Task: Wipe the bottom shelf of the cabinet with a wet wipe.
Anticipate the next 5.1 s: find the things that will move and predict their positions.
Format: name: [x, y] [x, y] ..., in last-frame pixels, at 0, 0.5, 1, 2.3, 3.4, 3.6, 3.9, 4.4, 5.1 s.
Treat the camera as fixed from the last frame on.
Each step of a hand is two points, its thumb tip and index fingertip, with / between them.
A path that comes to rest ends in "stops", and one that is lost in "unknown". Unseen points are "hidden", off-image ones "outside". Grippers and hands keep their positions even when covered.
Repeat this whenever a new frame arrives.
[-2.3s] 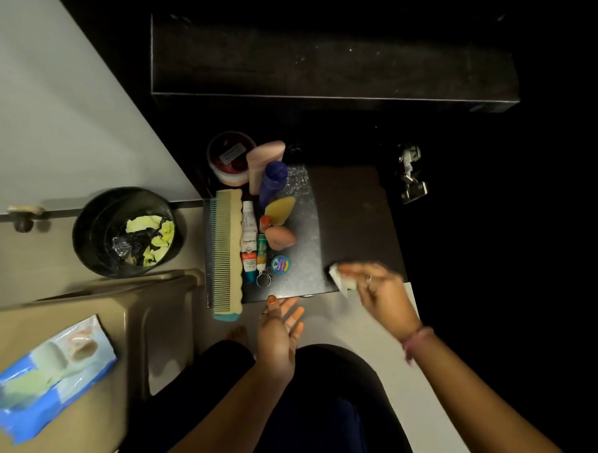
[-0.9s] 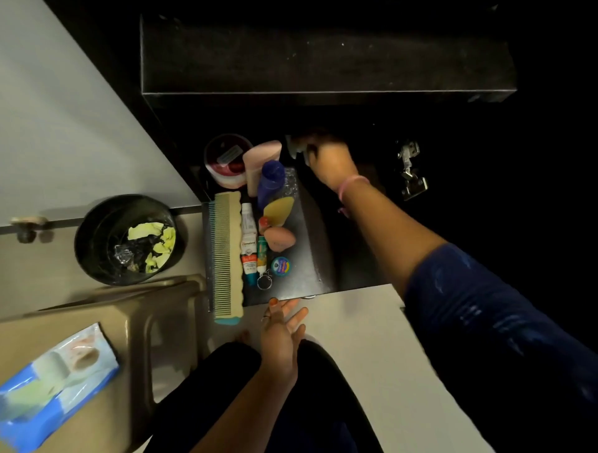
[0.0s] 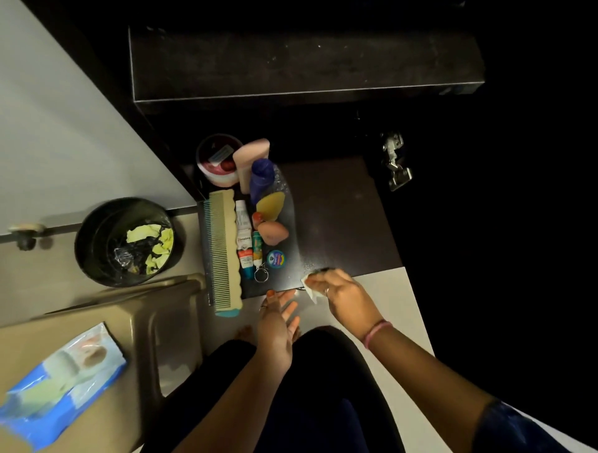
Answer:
white wet wipe: [311, 288] [287, 157] [294, 203] [313, 315] [284, 163] [285, 176] [297, 228] [298, 291] [290, 287]
left hand: [271, 291]/[287, 287] [272, 294]/[285, 288] [273, 295]/[288, 288] [273, 293]/[289, 286] [276, 294]/[286, 288] [271, 293]/[287, 288] [271, 293]/[285, 289] [275, 293]/[291, 291] [274, 297]/[270, 290]
right hand: [325, 289]/[307, 284] [300, 155]/[286, 148] [295, 206]/[291, 199] [318, 314]/[308, 309] [291, 161]/[287, 159] [290, 174]/[289, 169] [310, 237]/[299, 231] [315, 302]/[300, 297] [296, 284]/[285, 271]

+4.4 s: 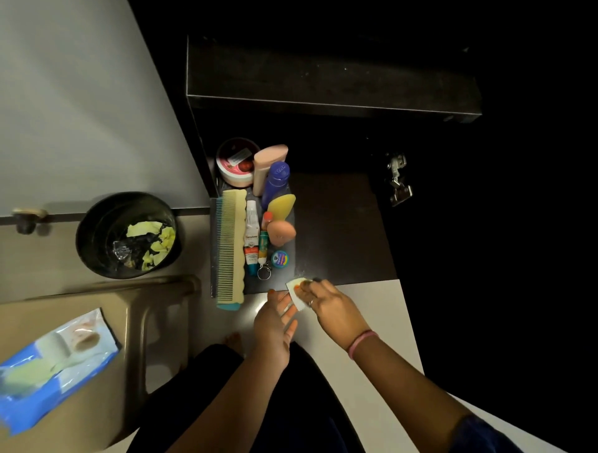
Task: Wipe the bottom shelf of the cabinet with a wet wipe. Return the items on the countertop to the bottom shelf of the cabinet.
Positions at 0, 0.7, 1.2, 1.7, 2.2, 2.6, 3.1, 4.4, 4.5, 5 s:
white wet wipe: [297, 292] [297, 279] [306, 40] [298, 56] stops
stacked cream and teal combs: [231, 248] [231, 248] [231, 248] [231, 248] [231, 244] [231, 244] [223, 249] [339, 230] [343, 227] [350, 216]
left hand: [276, 291]/[291, 290] [284, 283]/[280, 277] [278, 40]/[270, 20] [239, 157]/[245, 146] [235, 261]/[221, 254] [237, 257]/[217, 253] [220, 261]/[225, 263] [328, 254]/[332, 243] [334, 249]/[342, 236] [277, 204]/[275, 194]
right hand: [313, 302]/[299, 298] [305, 273]/[295, 262] [324, 34]/[345, 22] [355, 143]/[360, 128] [288, 254]/[296, 239] [234, 286]/[248, 286] [234, 308]/[235, 296] [345, 272]/[354, 255] [346, 257]/[352, 241] [276, 236]/[283, 221]

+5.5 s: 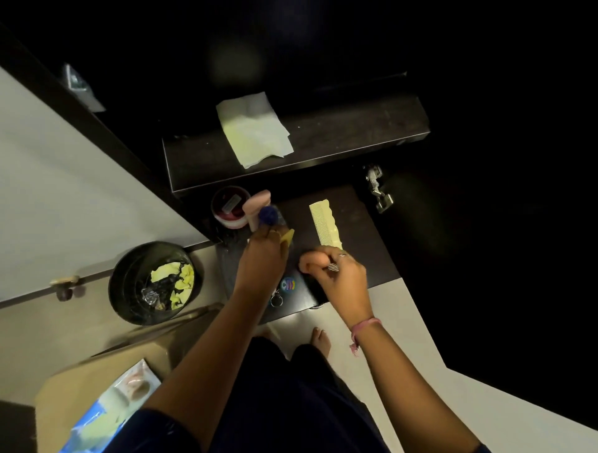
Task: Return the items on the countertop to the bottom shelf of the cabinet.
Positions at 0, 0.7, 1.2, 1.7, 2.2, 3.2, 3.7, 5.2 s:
short peach tube: [314, 261] [374, 259] [367, 260] stops
yellow tube: [287, 237] [377, 237] [369, 241] stops
tall pale pink tube: [256, 205] [256, 205] [256, 205] [256, 205] [261, 198] [362, 191] [369, 194] [367, 200]
blue bottle: [270, 217] [270, 217] [270, 217] [270, 217] [269, 223] [368, 211] [371, 213] [371, 218]
round red and white jar: [231, 206] [231, 206] [231, 206] [231, 206] [231, 206] [231, 206] [231, 206] [325, 180]
left hand: [285, 238]/[281, 235] [376, 233]/[377, 227] [362, 235]/[362, 231] [359, 240]/[366, 231] [258, 214]/[257, 189] [356, 195]/[362, 184] [363, 199]/[369, 180] [329, 196]/[313, 171]
right hand: [310, 265]/[311, 254] [379, 262]/[378, 247] [368, 262]/[370, 247] [377, 264]/[387, 243] [279, 224]/[273, 203] [377, 209]/[378, 189] [375, 220]/[377, 201] [321, 253]/[313, 241]

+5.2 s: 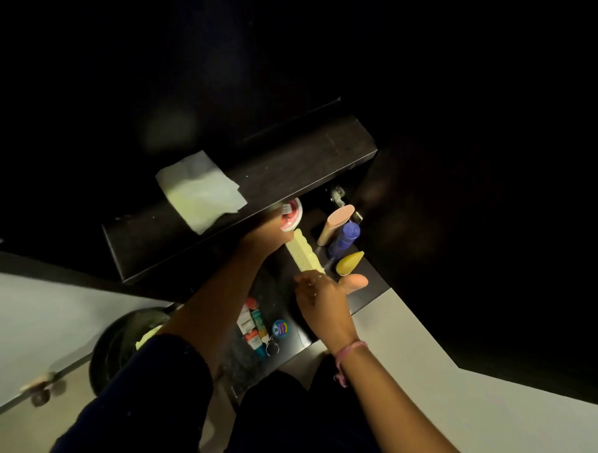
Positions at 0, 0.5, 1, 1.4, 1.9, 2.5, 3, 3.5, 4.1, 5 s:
round red and white jar: [290, 214] [303, 209] [315, 205] [310, 205] stops
small round blue tin: [279, 328] [279, 328] [279, 328] [280, 329] [284, 329] [293, 225] [287, 229] [295, 230] stops
small orange lipstick: [251, 304] [251, 304] [251, 304] [251, 304] [250, 303] [264, 233] hidden hidden [282, 212] [282, 212]
small tube with orange band and teal cap: [254, 339] [254, 339] [254, 339] [254, 339] [254, 339] [254, 339] [254, 339] [254, 339] [254, 338] [259, 328]
white ointment tube: [245, 319] [245, 319] [245, 319] [245, 319] [245, 319] [245, 319] [245, 319] [245, 319] [234, 313] [229, 316]
right hand: [304, 289]/[293, 279] [310, 309]/[296, 300] [302, 311]/[290, 303] [282, 341]/[278, 312] [276, 341]/[277, 319] [295, 232]/[297, 213] [284, 227]/[291, 220] [295, 252]/[295, 237] [259, 334]/[266, 328] [263, 331]/[265, 322]

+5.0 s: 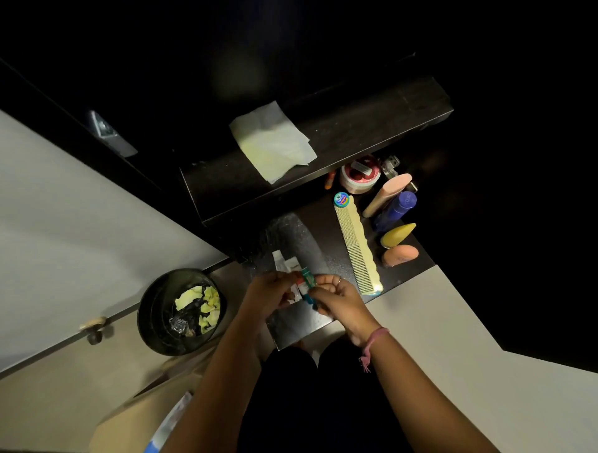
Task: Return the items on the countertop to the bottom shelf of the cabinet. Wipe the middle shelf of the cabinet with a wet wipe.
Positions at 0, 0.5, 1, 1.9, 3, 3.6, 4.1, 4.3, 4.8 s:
white wet wipe: [272, 141] [272, 141] [272, 141] [272, 141] [272, 141] [295, 171] [339, 276] [306, 220] [281, 206]
stacked cream and teal combs: [359, 246] [359, 246] [359, 246] [372, 241] [360, 245] stops
green tube with key ring: [309, 280] [358, 234] [361, 227] [372, 231] stops
small tube with orange band and teal cap: [303, 290] [350, 223] [352, 225] stops
white ointment tube: [284, 271] [286, 275] [309, 246] [337, 219] [331, 219] stops
left hand: [298, 274]/[299, 283] [294, 269]/[274, 276] [309, 238]/[301, 254] [338, 235]/[328, 220] [302, 288]/[305, 281] [249, 289]/[249, 280] [261, 345]/[268, 352] [272, 332]/[272, 329] [273, 340]/[279, 339]
right hand: [309, 292]/[310, 284] [357, 239]/[363, 233] [352, 246]/[360, 231] [370, 289]/[371, 263] [349, 186]/[341, 168] [291, 172]/[301, 171] [334, 281]/[336, 271] [321, 218]/[314, 215] [293, 211]/[294, 212]

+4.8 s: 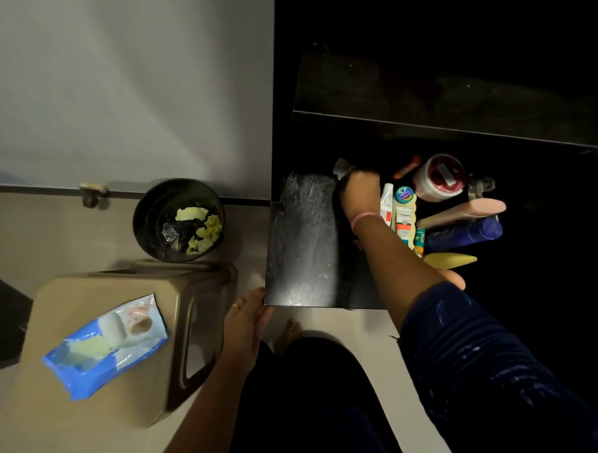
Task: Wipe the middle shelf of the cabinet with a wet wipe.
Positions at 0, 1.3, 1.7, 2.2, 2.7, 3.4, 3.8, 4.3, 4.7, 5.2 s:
white wet wipe: [343, 169] [265, 290] [266, 258] [267, 243] [348, 192] [295, 203] [272, 319] [332, 174] [293, 272] [355, 183]
left hand: [265, 292]/[268, 294] [249, 291]/[263, 288] [246, 290]/[262, 290] [248, 288]/[265, 291] [265, 290]/[265, 290] [265, 289]/[265, 290] [264, 290]/[267, 292] [262, 294]/[271, 295] [263, 289]/[266, 289] [264, 289]/[268, 290]
right hand: [352, 180]/[350, 183] [279, 312]/[263, 287] [279, 272]/[270, 250] [280, 257]/[270, 236] [362, 205]/[354, 194] [308, 212]/[300, 199] [288, 328]/[269, 315] [346, 178]/[342, 172] [295, 301]/[278, 281] [370, 197]/[360, 181]

